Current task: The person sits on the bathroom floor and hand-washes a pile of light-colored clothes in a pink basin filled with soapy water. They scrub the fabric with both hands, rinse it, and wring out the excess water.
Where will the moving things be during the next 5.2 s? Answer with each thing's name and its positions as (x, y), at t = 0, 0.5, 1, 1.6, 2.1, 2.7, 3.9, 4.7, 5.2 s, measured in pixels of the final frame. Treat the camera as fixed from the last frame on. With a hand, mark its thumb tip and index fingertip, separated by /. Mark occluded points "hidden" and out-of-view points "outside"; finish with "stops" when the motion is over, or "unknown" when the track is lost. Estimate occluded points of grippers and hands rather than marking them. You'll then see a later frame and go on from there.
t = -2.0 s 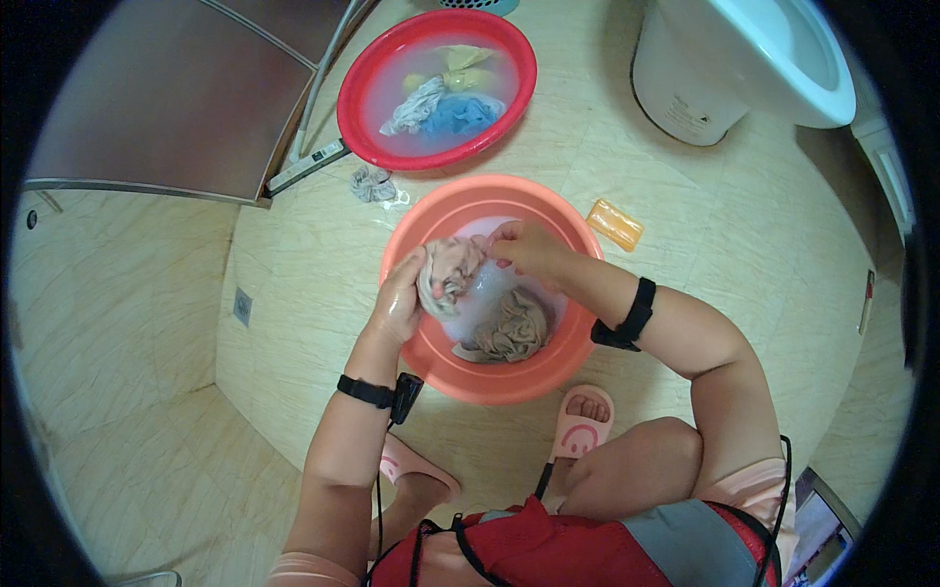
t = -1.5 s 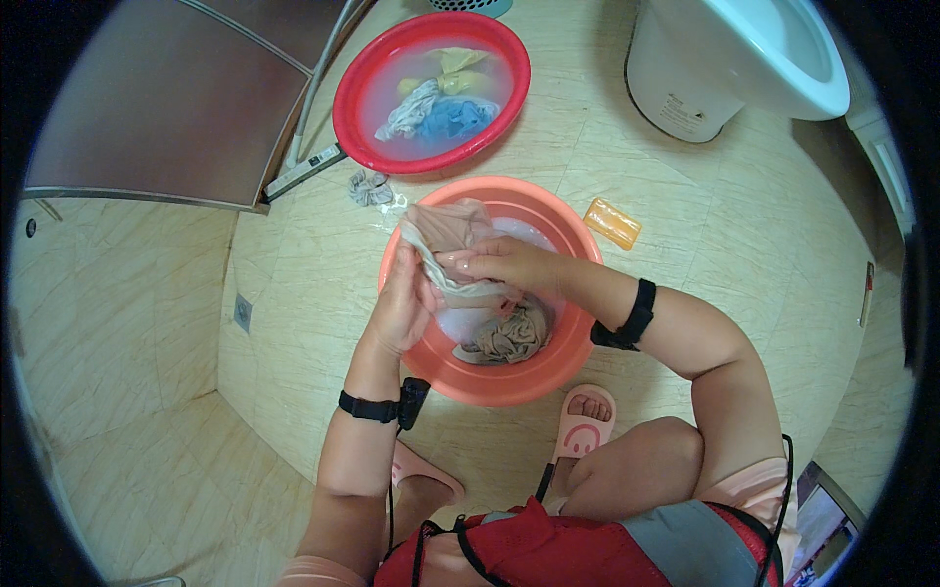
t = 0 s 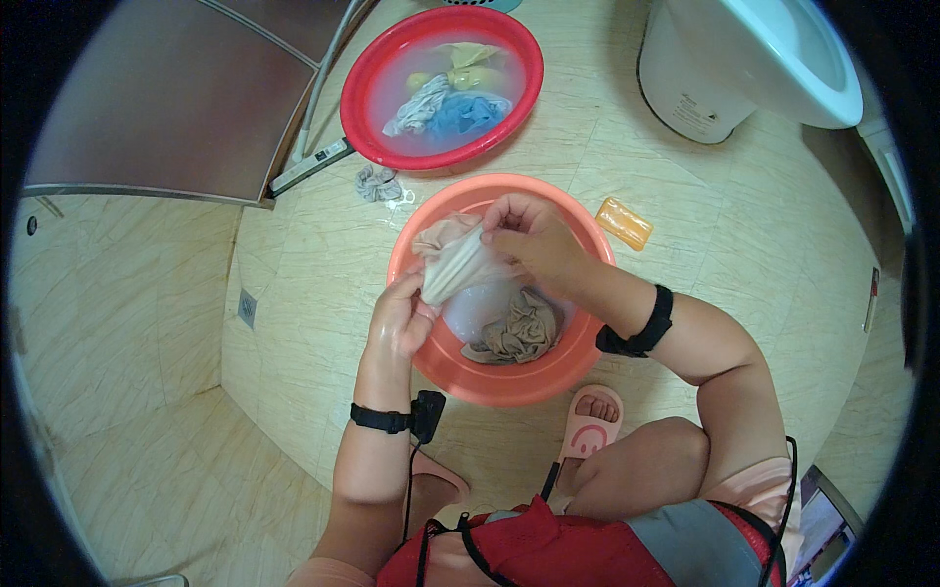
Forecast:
pale pink and white underwear: (455, 258) (418, 261) (431, 293) (430, 287) (435, 288) (466, 253) (479, 260) (429, 265) (466, 298)
orange soap bar: (624, 223) (624, 223) (624, 223) (624, 223) (606, 216) (442, 301) hidden (495, 316) (487, 289)
left hand: (423, 266)/(433, 257) (355, 264)/(341, 261) (403, 263)/(417, 248) (424, 246)/(448, 229) (481, 267)/(470, 241) (512, 289)/(497, 251) (430, 282)/(450, 243) (394, 231)/(440, 186) (415, 256)/(482, 220)
right hand: (486, 238)/(488, 230) (480, 295)/(468, 294) (476, 332)/(453, 313) (479, 350)/(460, 333) (607, 231)/(612, 193) (457, 330)/(429, 293) (442, 331)/(418, 300) (466, 307)/(456, 267) (472, 267)/(458, 211)

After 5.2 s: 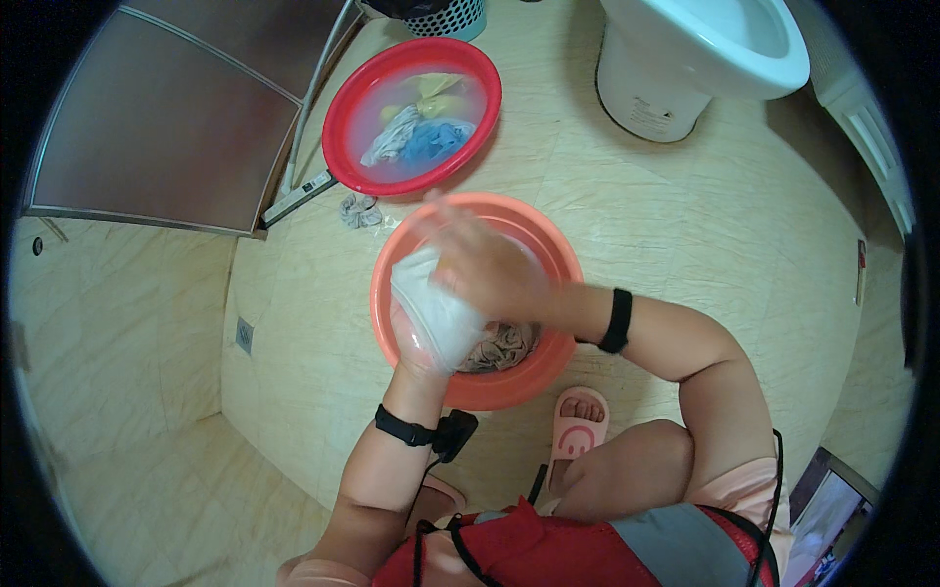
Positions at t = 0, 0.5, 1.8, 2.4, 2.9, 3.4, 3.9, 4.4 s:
pale pink and white underwear: (435, 305) (432, 320) (485, 275) (432, 277) (464, 282) (440, 315) (450, 295) (450, 291)
orange soap bar: (442, 288) (439, 272) (427, 312) (454, 253) (512, 306) (439, 272) (548, 172) (633, 217)
left hand: (387, 271)/(444, 235) (400, 280)/(444, 302) (411, 293)/(449, 265) (409, 270)/(445, 245) (396, 267)/(439, 241) (417, 290)/(454, 261) (425, 280)/(454, 255) (404, 273)/(429, 258)
right hand: (438, 278)/(422, 228) (438, 290)/(429, 259) (426, 334)/(411, 294) (442, 272)/(440, 229) (489, 240)/(463, 244) (440, 301)/(433, 256) (544, 191)/(554, 156) (515, 187)/(510, 166)

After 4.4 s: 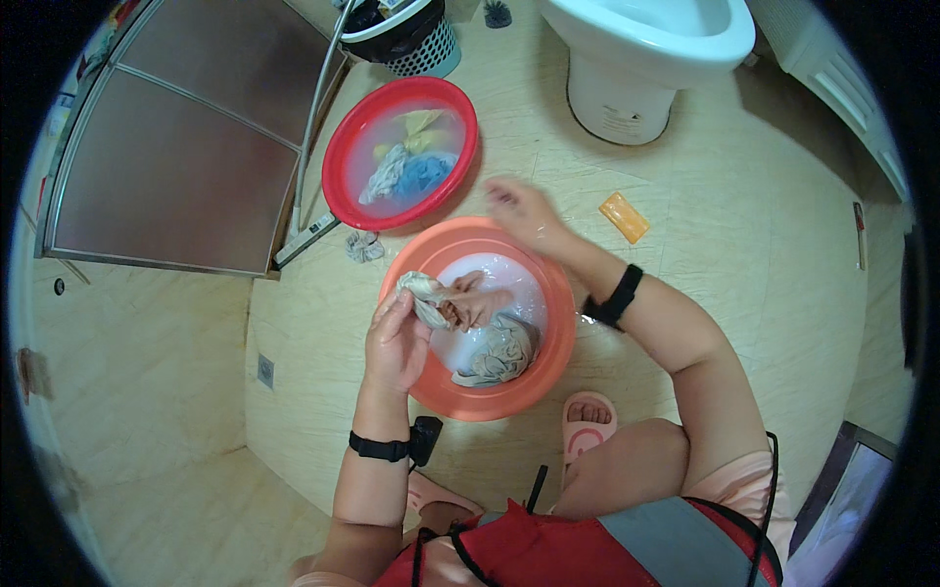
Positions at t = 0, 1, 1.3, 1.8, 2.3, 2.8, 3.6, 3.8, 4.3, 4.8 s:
pale pink and white underwear: (448, 302) (399, 291) (385, 293) (386, 299) (426, 326) (396, 312) (430, 336) (432, 363) (437, 365) (417, 300)
left hand: (405, 289)/(427, 274) (354, 280)/(376, 255) (339, 266)/(350, 259) (376, 273)/(402, 263) (386, 276)/(409, 283) (401, 278)/(420, 289) (390, 275)/(417, 276) (396, 273)/(420, 274) (394, 275)/(418, 280) (353, 286)/(381, 261)
right hand: (503, 204)/(497, 185) (380, 173)/(380, 192) (341, 235)/(353, 231) (349, 331)/(356, 299) (370, 291)/(395, 282) (365, 345)/(386, 336) (374, 303)/(395, 299) (368, 330)/(389, 326) (378, 316)/(397, 304) (388, 218)/(399, 247)

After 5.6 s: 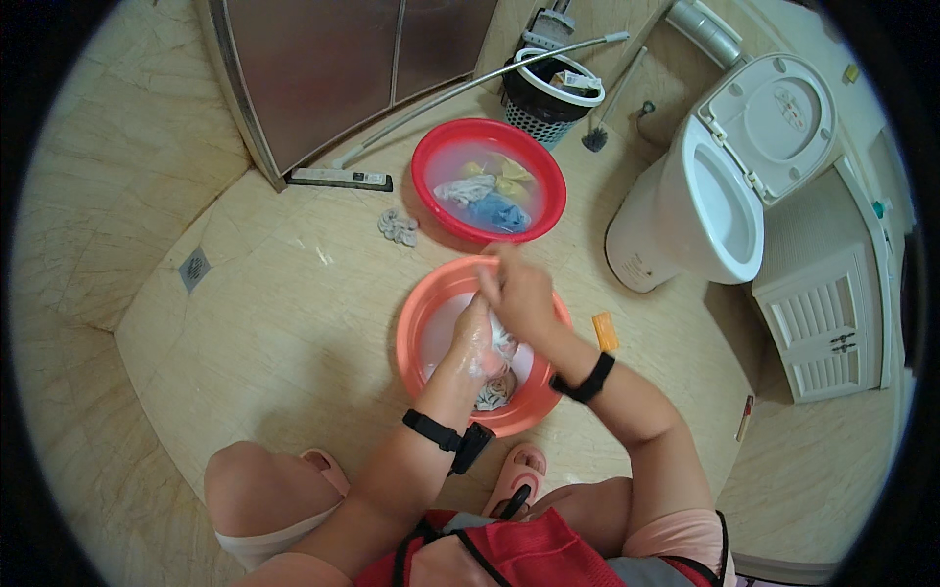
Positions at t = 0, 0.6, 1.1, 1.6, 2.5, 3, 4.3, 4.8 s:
pale pink and white underwear: (501, 340) (504, 331) (484, 306) (496, 352) (509, 326) (477, 303) (472, 303) (492, 306)
left hand: (490, 279)/(516, 290) (487, 286)/(510, 293) (485, 286)/(511, 292) (483, 278)/(503, 283) (462, 272)/(505, 277) (453, 262)/(480, 264) (416, 244)/(434, 239) (461, 285)/(488, 284)
right hand: (476, 279)/(486, 266) (484, 282)/(489, 271) (463, 326)/(464, 315) (475, 300)/(476, 287) (505, 272)/(501, 275) (484, 291)/(491, 294) (519, 340)/(509, 334) (461, 345)/(469, 341)

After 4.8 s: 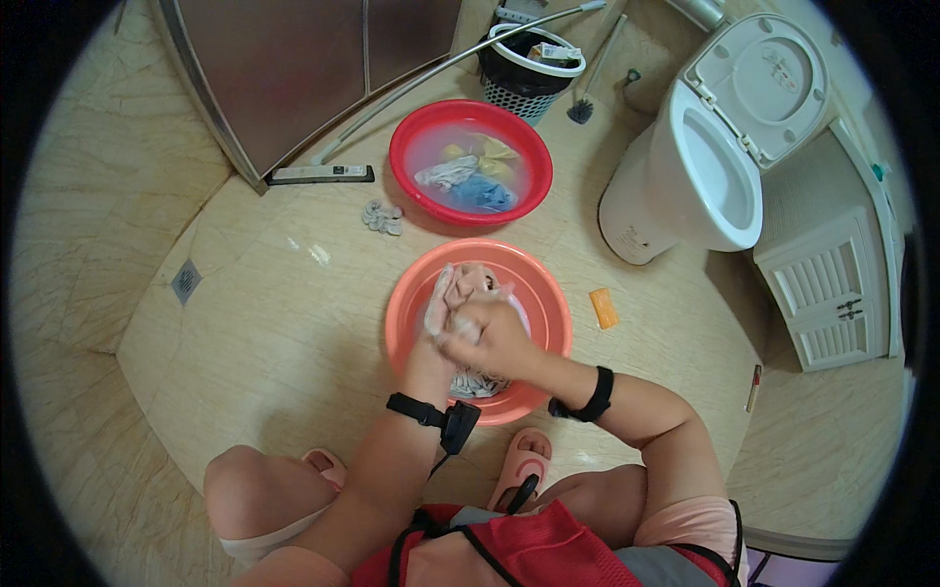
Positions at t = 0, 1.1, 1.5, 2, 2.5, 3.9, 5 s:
pale pink and white underwear: (470, 291) (454, 294) (478, 292) (425, 289) (474, 306) (481, 296) (458, 308)
left hand: (438, 271)/(466, 268) (421, 265)/(454, 265) (442, 272)/(481, 263) (435, 273)/(464, 265) (456, 281)/(481, 276) (451, 263)/(469, 269) (442, 274)/(464, 272)
right hand: (440, 335)/(449, 331) (473, 276)/(483, 274) (484, 250)/(483, 235) (446, 315)/(444, 303) (467, 271)/(468, 267) (483, 251)/(476, 251) (440, 298)/(453, 304)

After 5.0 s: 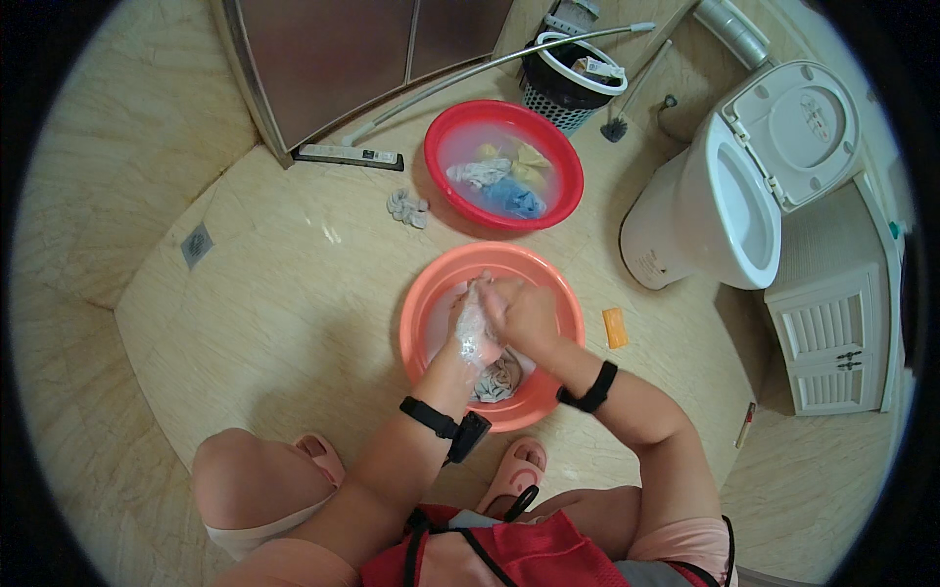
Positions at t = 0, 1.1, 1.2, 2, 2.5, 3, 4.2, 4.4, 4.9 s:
pale pink and white underwear: (488, 311) (500, 316) (487, 316) (491, 290) (467, 296) (465, 305) (497, 338) (509, 299) (495, 286)
left hand: (475, 275)/(498, 276) (480, 276)/(506, 274) (469, 272)/(504, 271) (460, 265)/(492, 261) (464, 270)/(459, 270) (462, 278)/(487, 285) (483, 277)/(506, 283) (472, 285)/(493, 288) (453, 248)/(489, 243)
right hand: (474, 299)/(485, 307) (480, 302)/(487, 301) (476, 295)/(486, 295) (508, 278)/(509, 280) (462, 343)/(465, 331) (458, 322)/(472, 319) (480, 301)/(487, 292) (450, 328)/(463, 316) (508, 278)/(498, 282)

